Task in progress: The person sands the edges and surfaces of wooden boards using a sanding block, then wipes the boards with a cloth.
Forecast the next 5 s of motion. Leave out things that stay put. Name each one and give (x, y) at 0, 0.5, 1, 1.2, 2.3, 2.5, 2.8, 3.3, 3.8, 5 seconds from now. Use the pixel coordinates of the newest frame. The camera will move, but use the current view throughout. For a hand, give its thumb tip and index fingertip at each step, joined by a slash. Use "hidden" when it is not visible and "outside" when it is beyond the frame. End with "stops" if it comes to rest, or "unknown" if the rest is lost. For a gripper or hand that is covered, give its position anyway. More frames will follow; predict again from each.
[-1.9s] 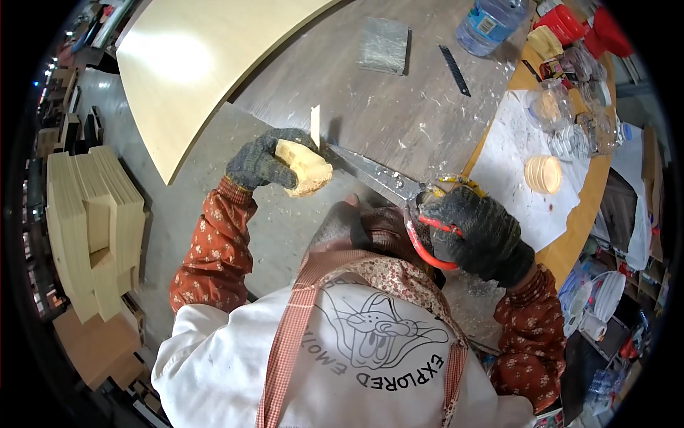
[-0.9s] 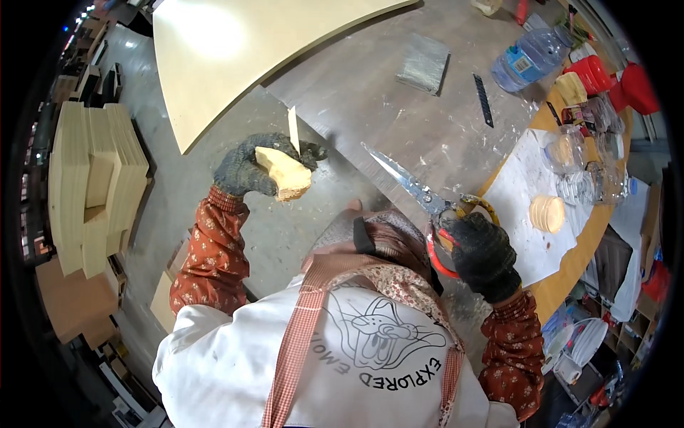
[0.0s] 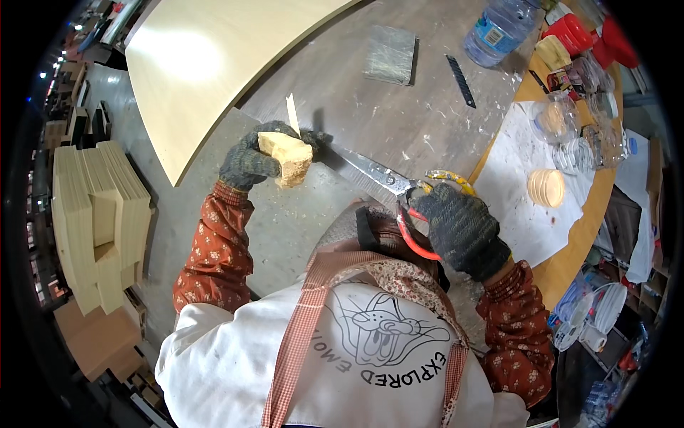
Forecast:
scissors with red and yellow handles: (398, 184) (394, 172) (387, 165) (386, 166) (384, 182) (379, 180) (373, 178) (369, 180) (370, 184) (377, 171)
yellow sponge block: (287, 157) (287, 159) (280, 164) (266, 166) (280, 162) (281, 161) (279, 161) (278, 163) (273, 166) (243, 197)
thin putty-coated blade: (293, 114) (293, 116) (284, 123) (266, 124) (283, 122) (286, 122) (284, 121) (282, 123) (273, 126) (233, 157)
left hand: (274, 173)/(291, 138) (275, 174)/(291, 139) (273, 184)/(284, 146) (259, 185)/(272, 146) (268, 183)/(287, 148) (267, 182)/(287, 149) (269, 181)/(286, 149) (266, 186)/(286, 150) (262, 187)/(279, 153) (237, 208)/(245, 180)
right hand: (422, 220)/(416, 198) (420, 213)/(413, 188) (399, 187)/(401, 171) (396, 193)/(408, 182) (410, 214)/(408, 206) (405, 213)/(399, 201) (399, 208)/(388, 187) (386, 214)/(383, 182) (382, 218)/(383, 191) (386, 203)/(389, 181)

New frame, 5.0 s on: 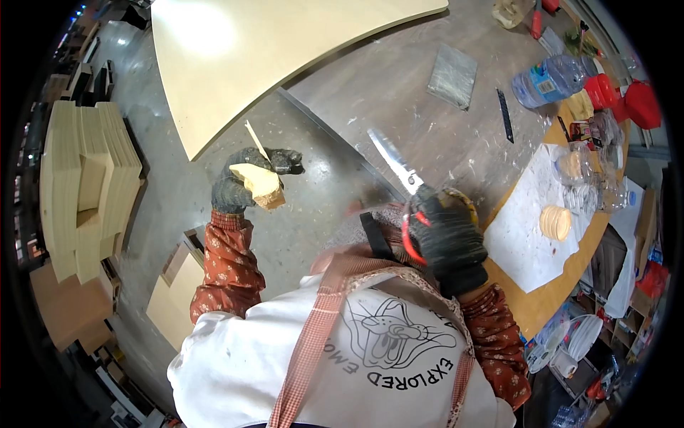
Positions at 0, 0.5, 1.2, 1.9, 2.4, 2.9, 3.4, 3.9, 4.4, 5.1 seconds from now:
scissors with red and yellow handles: (414, 184) (514, 235) (527, 203) (529, 195) stops
yellow sponge block: (261, 185) (259, 175) (281, 181) (257, 220) (187, 238) (304, 191) (450, 224) (499, 278) (524, 221) (520, 212)
thin putty-coated blade: (256, 140) (268, 121) (306, 112) (265, 149) (160, 184) (301, 134) (467, 175) (514, 235) (570, 238) (556, 225)
left hand: (254, 197)/(264, 167) (265, 138)/(261, 154) (323, 160)/(299, 132) (243, 160)/(275, 175) (195, 197)/(197, 192) (288, 216)/(308, 169) (432, 250)/(460, 208) (485, 291)/(509, 268) (529, 242)/(527, 203) (529, 214)/(520, 184)
right hand: (416, 216)/(423, 195) (499, 269)/(518, 251) (507, 228)/(524, 209) (357, 233)/(353, 193) (342, 233)/(322, 184) (368, 192)/(360, 157) (446, 216)/(475, 178) (527, 260)/(533, 242) (575, 264)/(579, 253) (564, 241)/(567, 227)

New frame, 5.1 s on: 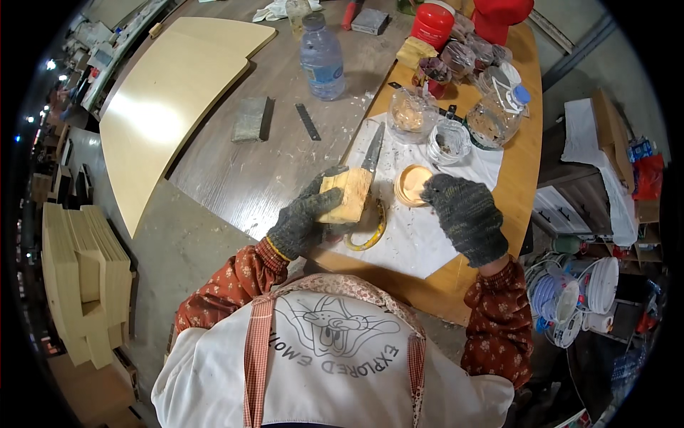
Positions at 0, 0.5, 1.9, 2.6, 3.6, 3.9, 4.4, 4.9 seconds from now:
yellow sponge block: (345, 195) (352, 198) (367, 211) (362, 207) stops
thin putty-coated blade: (420, 186) (418, 187) (419, 190) (425, 184) (419, 200) (411, 185) (413, 195) (413, 197)
left hand: (337, 192)/(346, 170) (349, 198)/(355, 174) (367, 222)/(372, 187) (360, 218)/(368, 183) (358, 216)/(367, 183) (357, 214)/(364, 185) (357, 215)/(366, 184) (363, 218)/(368, 184)
right hand: (443, 198)/(436, 182) (443, 201)/(434, 184) (433, 180)/(428, 163) (427, 177)/(432, 174) (427, 180)/(433, 174) (426, 182)/(431, 172) (424, 184)/(428, 176) (433, 189)/(428, 172)

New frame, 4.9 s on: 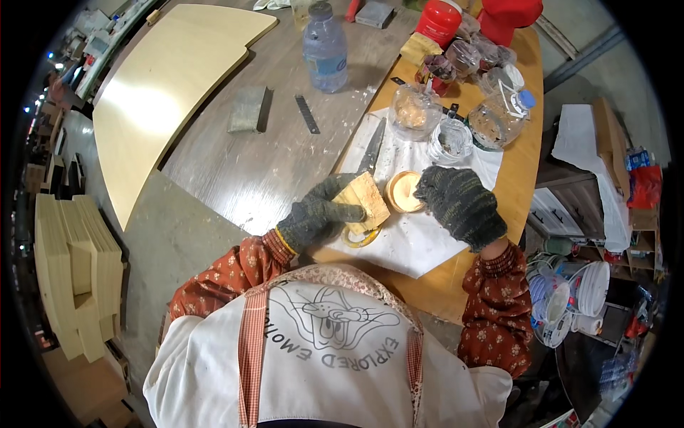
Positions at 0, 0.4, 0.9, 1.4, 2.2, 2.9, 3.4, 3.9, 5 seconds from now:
yellow sponge block: (362, 202) (360, 198) (368, 194) (370, 192) (331, 183) (287, 175) (276, 168) (263, 182) (241, 179)
thin putty-coated blade: (413, 195) (419, 196) (425, 196) (396, 194) (378, 178) (318, 171) (265, 183) (266, 193) (252, 187)
left hand: (362, 215)/(368, 180) (363, 214)/(365, 178) (375, 218)/(361, 180) (366, 215)/(363, 170) (330, 209)/(325, 164) (292, 198)/(288, 164) (279, 190)/(264, 153) (260, 206)/(254, 165) (246, 199)/(233, 166)
right hand: (433, 188)/(429, 170) (445, 205)/(434, 179) (454, 204)/(451, 193) (433, 202)/(427, 197) (415, 194)/(408, 190) (358, 189)/(356, 182) (272, 238)/(262, 212) (292, 219)/(293, 200) (261, 228)/(262, 203)

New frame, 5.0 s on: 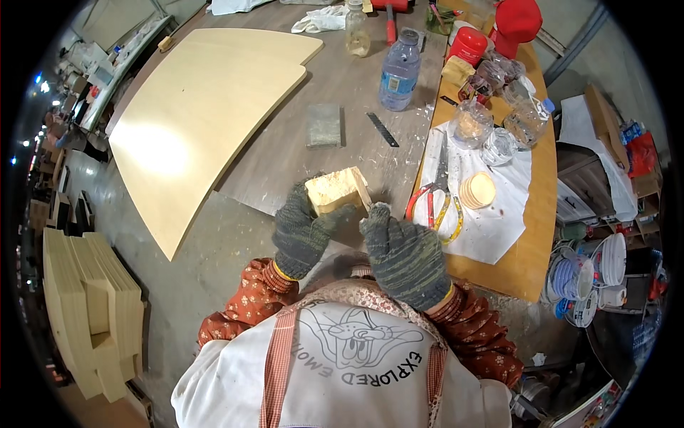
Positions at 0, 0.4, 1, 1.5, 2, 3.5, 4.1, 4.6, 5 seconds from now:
yellow sponge block: (337, 190) (327, 188) (326, 186) (329, 196) (331, 186) (344, 212) (328, 222) (329, 227) (352, 226)
thin putty-coated blade: (363, 194) (364, 178) (338, 194) (360, 184) (361, 170) (375, 181) (368, 213) (366, 248) (382, 180)
left hand: (346, 210)/(325, 178) (337, 210)/(313, 176) (332, 208)/(311, 176) (332, 218)/(319, 185) (334, 202)/(317, 173) (336, 238)/(340, 198) (319, 257)/(331, 204) (311, 260)/(333, 215) (333, 248)/(349, 213)
right hand: (372, 235)/(381, 207) (380, 225)/(384, 192) (369, 226)/(363, 205) (395, 193)/(386, 194) (384, 199)/(376, 188) (417, 183)/(408, 183) (405, 251)/(393, 226) (413, 263)/(398, 239) (424, 186)/(409, 190)

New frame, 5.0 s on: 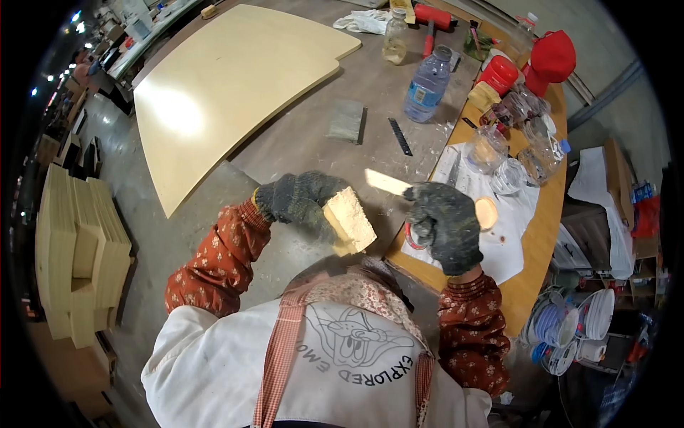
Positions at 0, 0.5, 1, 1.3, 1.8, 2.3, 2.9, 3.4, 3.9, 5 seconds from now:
yellow sponge block: (349, 221) (418, 212) (443, 207) (446, 203) (452, 207) (438, 194) (434, 189) (414, 183) (413, 197) (429, 190)
thin putty-coated blade: (388, 183) (489, 219) (501, 217) (499, 218) (477, 215) (475, 197) (446, 192) (439, 198) (457, 212) (464, 210)
left hand: (327, 239)/(350, 208) (406, 235)/(420, 203) (440, 224)/(441, 199) (442, 222)/(441, 191) (448, 224)/(449, 193) (436, 208)/(436, 180) (431, 207)/(433, 179) (412, 201)/(415, 177) (403, 209)/(412, 179) (427, 201)/(428, 182)
right hand: (427, 197)/(412, 199) (503, 229)/(504, 224) (514, 232)/(514, 222) (513, 233)/(505, 232) (496, 231)/(484, 229) (487, 226)/(489, 214) (442, 251)/(454, 216) (440, 250)/(446, 219) (489, 223)/(472, 223) (470, 251)/(474, 236)

